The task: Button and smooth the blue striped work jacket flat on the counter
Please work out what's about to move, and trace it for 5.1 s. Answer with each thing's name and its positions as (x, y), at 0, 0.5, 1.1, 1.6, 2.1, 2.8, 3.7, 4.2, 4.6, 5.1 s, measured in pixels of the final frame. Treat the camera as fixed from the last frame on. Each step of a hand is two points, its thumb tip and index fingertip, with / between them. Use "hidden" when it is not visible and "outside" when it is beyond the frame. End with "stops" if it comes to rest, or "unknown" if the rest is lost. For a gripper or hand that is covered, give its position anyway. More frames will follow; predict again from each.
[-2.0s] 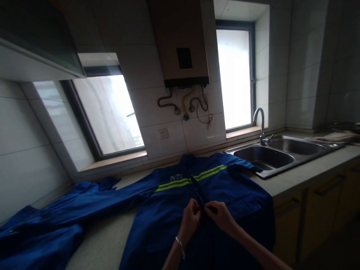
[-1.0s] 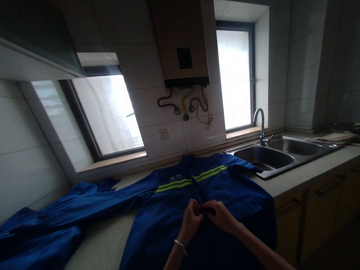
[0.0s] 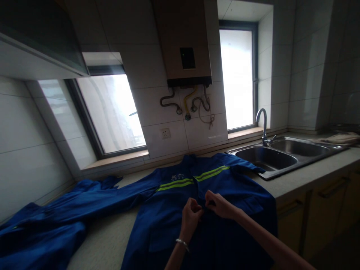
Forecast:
blue work jacket with yellow stripes: (202, 202) (202, 202) (202, 202) (202, 202) (205, 207) (205, 214) (206, 213) stops
left hand: (203, 210)/(198, 205) (203, 208)/(198, 204) (204, 211)/(200, 202) (204, 213)/(203, 209) (212, 259)/(209, 266) (209, 256)/(216, 256) (206, 249)/(214, 247) (213, 236)/(217, 234) (208, 233)/(212, 226) (206, 230)/(213, 224)
right hand: (210, 207)/(207, 203) (210, 208)/(207, 205) (206, 206)/(208, 198) (205, 207)/(208, 199) (225, 265)/(216, 250) outside (237, 262)/(228, 241) (227, 242)/(221, 223) (221, 238)/(214, 216) (217, 231)/(210, 221)

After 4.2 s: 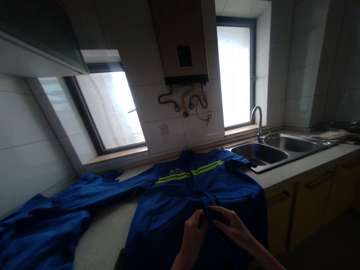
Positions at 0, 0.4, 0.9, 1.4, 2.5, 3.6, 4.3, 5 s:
left hand: (203, 218)/(208, 217) (199, 216)/(203, 211) (198, 213)/(204, 209) (203, 214)/(203, 214) (204, 213)/(204, 210) (202, 221)/(210, 224) (203, 216)/(203, 217) (205, 220)/(206, 218)
right hand: (215, 223)/(211, 208) (210, 219)/(206, 202) (207, 213)/(201, 206) (207, 213)/(205, 210) (208, 215)/(208, 212) (214, 218)/(209, 220) (209, 217)/(205, 216) (207, 212)/(206, 215)

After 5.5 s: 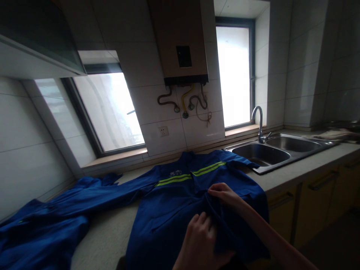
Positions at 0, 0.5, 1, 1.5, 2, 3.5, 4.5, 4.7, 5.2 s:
left hand: (229, 250)/(219, 231) (216, 231)/(215, 217) (205, 225)/(214, 208) (193, 220)/(199, 210) (187, 216)/(194, 208) (200, 237)/(209, 223) (200, 228)/(210, 213) (204, 225)/(215, 215) (200, 223)/(210, 215)
right hand: (207, 191)/(208, 196) (209, 185)/(211, 189) (216, 182)/(213, 183) outside/(221, 211) unknown

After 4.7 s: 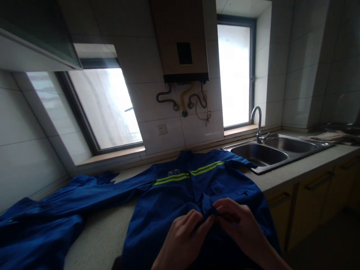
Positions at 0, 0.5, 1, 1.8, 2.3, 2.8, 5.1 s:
left hand: (203, 226)/(214, 216) (198, 224)/(209, 215) (198, 219)/(205, 208) (200, 212)/(203, 215) (205, 214)/(204, 215) (201, 208)/(203, 214) (163, 190)/(162, 186)
right hand: (216, 217)/(213, 209) (217, 240)/(211, 207) (216, 223)/(205, 210) (208, 213)/(205, 202) (211, 208)/(210, 207) (206, 209)/(208, 206) unknown

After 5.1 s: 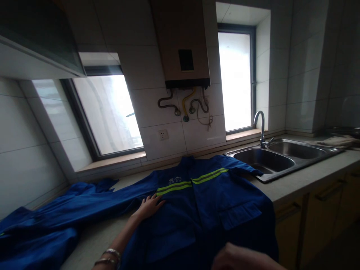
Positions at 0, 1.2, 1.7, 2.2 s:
blue work jacket with yellow stripes: (199, 209) (196, 202) stops
left hand: (164, 201)/(163, 195) (143, 189)/(139, 200) unknown

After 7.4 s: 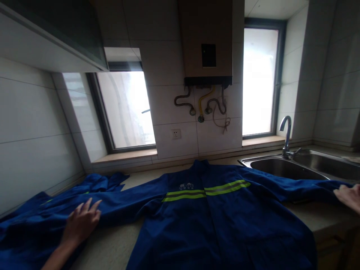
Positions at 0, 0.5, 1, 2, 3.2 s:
blue work jacket with yellow stripes: hidden hidden (208, 217) (203, 209) (205, 209)

